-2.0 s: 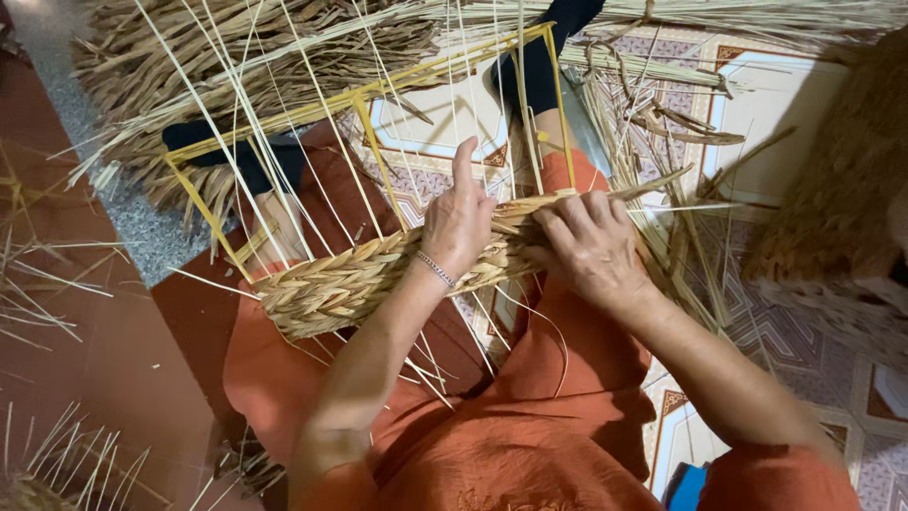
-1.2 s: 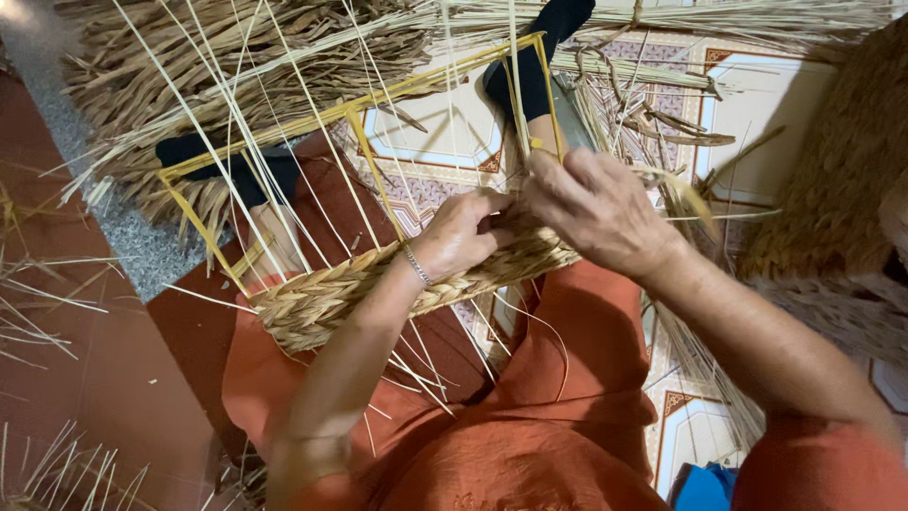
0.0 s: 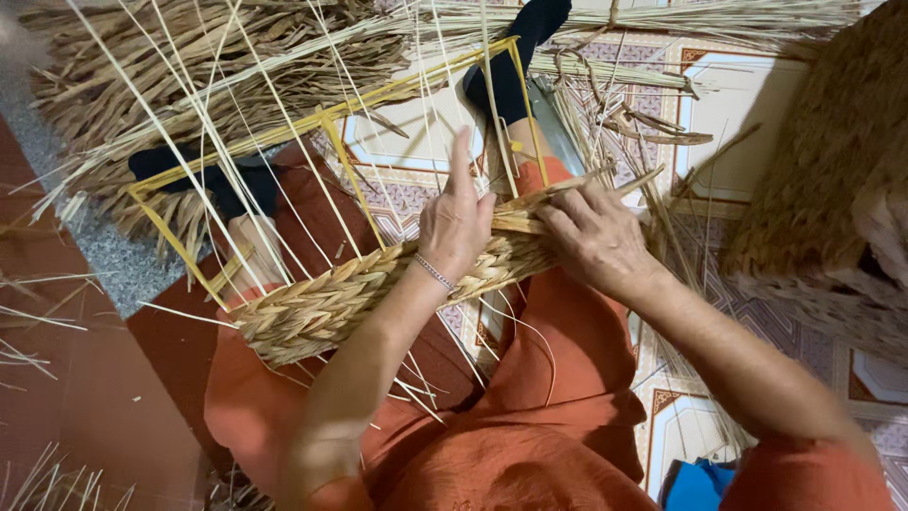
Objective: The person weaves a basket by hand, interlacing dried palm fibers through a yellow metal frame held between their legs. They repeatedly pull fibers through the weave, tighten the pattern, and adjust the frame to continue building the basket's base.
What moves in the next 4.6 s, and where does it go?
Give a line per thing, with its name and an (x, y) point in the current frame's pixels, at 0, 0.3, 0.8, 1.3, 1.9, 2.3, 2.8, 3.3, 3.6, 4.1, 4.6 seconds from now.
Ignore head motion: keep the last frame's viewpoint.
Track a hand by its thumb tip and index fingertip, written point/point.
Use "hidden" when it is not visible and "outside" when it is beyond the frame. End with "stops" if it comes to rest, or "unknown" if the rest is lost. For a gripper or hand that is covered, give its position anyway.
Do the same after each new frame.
left hand: (485, 194)/(463, 140) (498, 200)/(505, 185) (500, 231)/(516, 199) (530, 207)/(514, 208) (499, 210)/(497, 214) (498, 188)/(487, 159) (496, 183)/(468, 147) (518, 219)/(534, 196) (517, 197)/(514, 193) (517, 180)/(508, 176) (514, 194)/(513, 199)
right hand: (543, 237)/(544, 214) (542, 254)/(544, 236) (551, 195)/(546, 185) (553, 189)/(567, 192) (550, 194)/(566, 187) (620, 195)/(614, 189) (611, 191)/(623, 181) (612, 206)/(615, 206) (614, 140)/(632, 137) (540, 195)/(536, 193) (523, 175)/(525, 167)

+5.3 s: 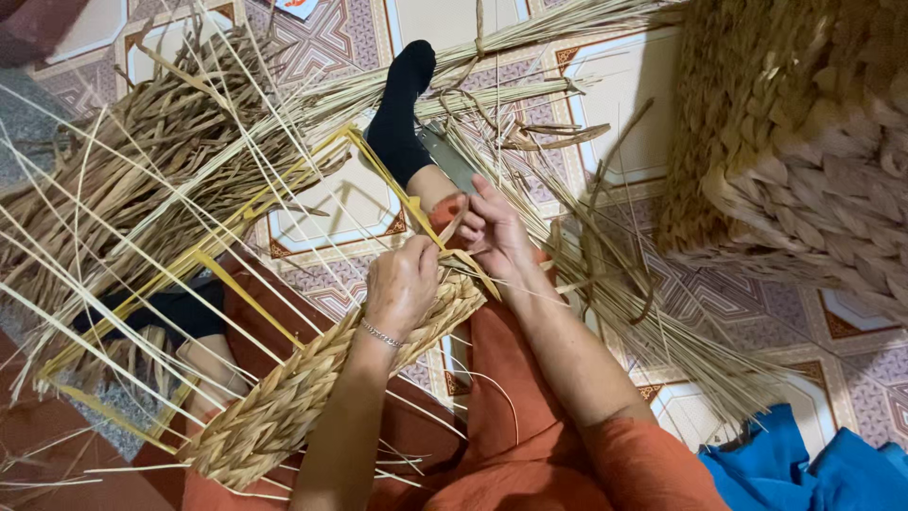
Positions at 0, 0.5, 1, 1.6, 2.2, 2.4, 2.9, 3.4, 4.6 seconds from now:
thin pale reed: hidden hidden hidden hidden hidden hidden (583, 246) (558, 245) (461, 209)
left hand: (431, 245)/(433, 249) (435, 250)/(432, 250) (434, 247)/(434, 247) (426, 247)/(427, 242) (429, 257)/(423, 237) (436, 256)/(433, 238) (508, 169)/(498, 168) (344, 132)/(349, 130) (422, 159)/(427, 151)
right hand: (470, 188)/(471, 166) (503, 145)/(511, 145) (523, 160)/(526, 164) (631, 247)/(643, 246) (576, 201)/(587, 205) (587, 214)/(596, 215) (584, 248)/(591, 243) (588, 233)/(593, 227) (528, 269)/(515, 252)

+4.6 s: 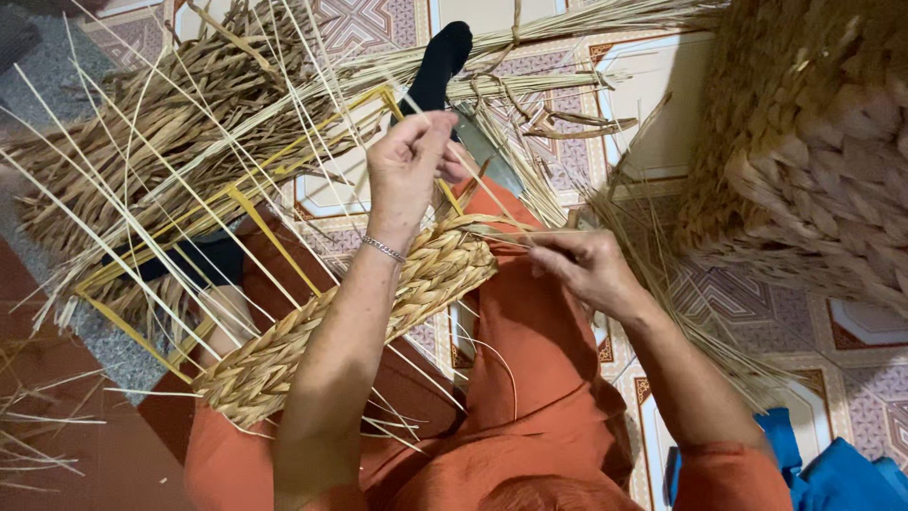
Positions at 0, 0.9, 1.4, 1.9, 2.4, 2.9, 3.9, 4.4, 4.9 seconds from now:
thin pale reed: (482, 185) (604, 223) (530, 238) (517, 273) (518, 272) (521, 276) hidden hidden hidden
left hand: (451, 129)/(456, 123) (450, 145)/(448, 135) (507, 186)/(499, 174) (503, 129)/(474, 143) (485, 183)/(470, 179) (474, 178)/(472, 170) (438, 223)/(447, 206) (427, 213)/(443, 191) (441, 199)/(456, 193)
right hand: (541, 251)/(530, 233) (602, 283)/(597, 278) (534, 248)/(526, 223) (491, 243)/(480, 219) (488, 245)/(479, 222) (489, 235)/(479, 228) (458, 186)/(459, 180) (464, 189)/(454, 193) (492, 193)/(486, 182)

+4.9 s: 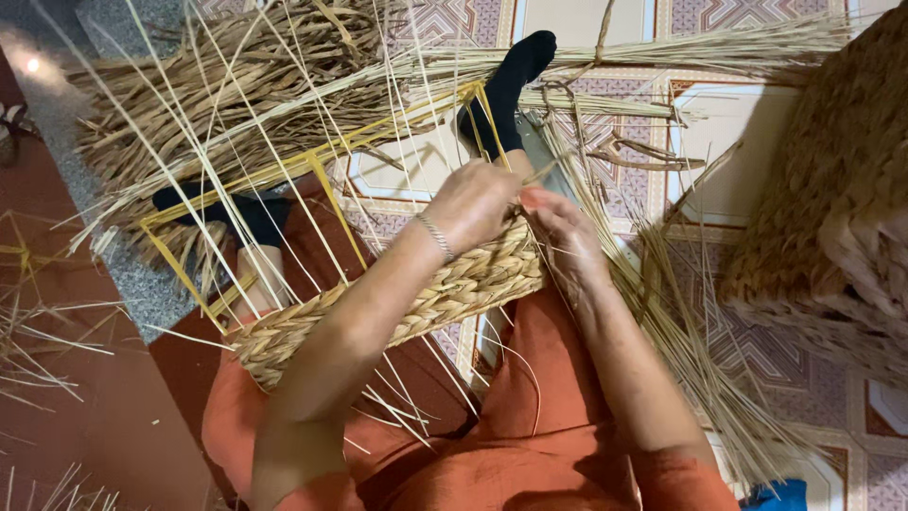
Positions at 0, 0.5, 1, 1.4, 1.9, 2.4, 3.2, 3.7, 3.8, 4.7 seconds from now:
yellow metal frame with woven basket panel: (369, 298) (375, 295) (379, 293) (385, 295) (409, 287) (462, 242) (475, 226) (452, 252) (441, 268) (388, 292)
brown dried fiber strand: hidden hidden hidden hidden hidden (275, 421) (277, 407) (232, 394) (260, 376) (426, 349)
left hand: (495, 204)/(511, 201) (490, 236)/(480, 239) (403, 288)/(396, 281) (365, 294)/(366, 292) (274, 346)/(277, 339) (251, 424)/(241, 420) (277, 415)/(277, 406) (237, 410)/(231, 400) (263, 396)/(258, 382) (435, 349)/(435, 354)
right hand: (544, 208)/(539, 195) (520, 238)/(540, 207) (522, 204)/(517, 197) (534, 202)/(532, 192) (555, 200)/(561, 193) (617, 159)/(614, 153) (616, 140)/(613, 133) (588, 179)/(592, 148) (584, 190)/(591, 152) (495, 307)/(487, 282)

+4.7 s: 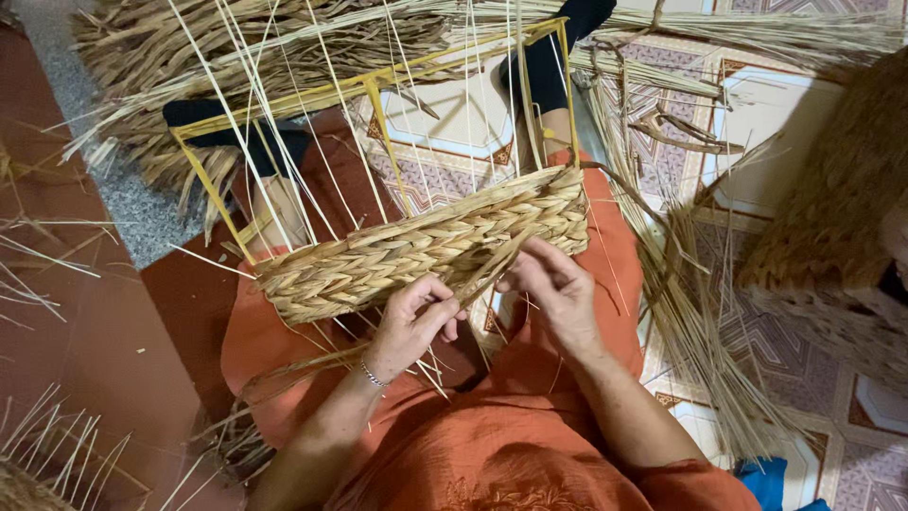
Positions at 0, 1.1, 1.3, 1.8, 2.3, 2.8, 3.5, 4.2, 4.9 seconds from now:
brown dried fiber strand: (447, 302) (451, 301) (454, 279) (521, 162) (552, 175) (592, 155) (511, 165) (504, 147) hidden
left hand: (455, 304)/(454, 309) (489, 293)/(491, 280) (492, 268)/(490, 245) (490, 157)/(505, 149) (531, 165)/(540, 157) (515, 187)/(536, 171) (556, 148)/(553, 151) (525, 159)/(519, 161) (502, 197)/(494, 155)
right hand: (523, 268)/(515, 243) (512, 275)/(505, 256) (522, 264)/(518, 248) (595, 154)/(584, 146) (548, 183)/(535, 166) (675, 155)/(677, 149) (716, 149)/(695, 146) (551, 170)/(546, 159) (540, 178)/(532, 170)

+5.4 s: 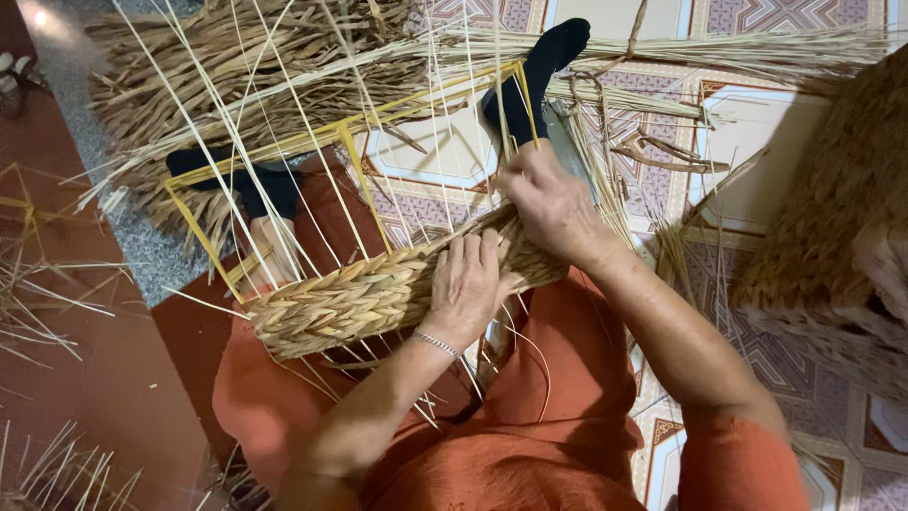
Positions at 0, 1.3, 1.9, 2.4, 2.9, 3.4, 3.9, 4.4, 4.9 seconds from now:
yellow metal frame with woven basket panel: (402, 277) (401, 273) (398, 274) (399, 273) (402, 273) (398, 274) (400, 276) (403, 280) (436, 271)
left hand: (509, 275)/(491, 241) (477, 189)/(481, 193) (470, 250)/(454, 206) (449, 243)/(441, 235) (453, 248)/(459, 243) (453, 207)/(452, 186) (465, 254)/(476, 248) (455, 247)/(447, 245) (344, 273)/(344, 269)
right hand: (515, 192)/(503, 177) (515, 202)/(517, 193) (501, 211)/(498, 208) (497, 194)/(499, 173) (500, 234)/(481, 210) (495, 214)/(496, 208) (481, 214)/(477, 206) (478, 215)/(482, 210) (519, 190)/(525, 188)

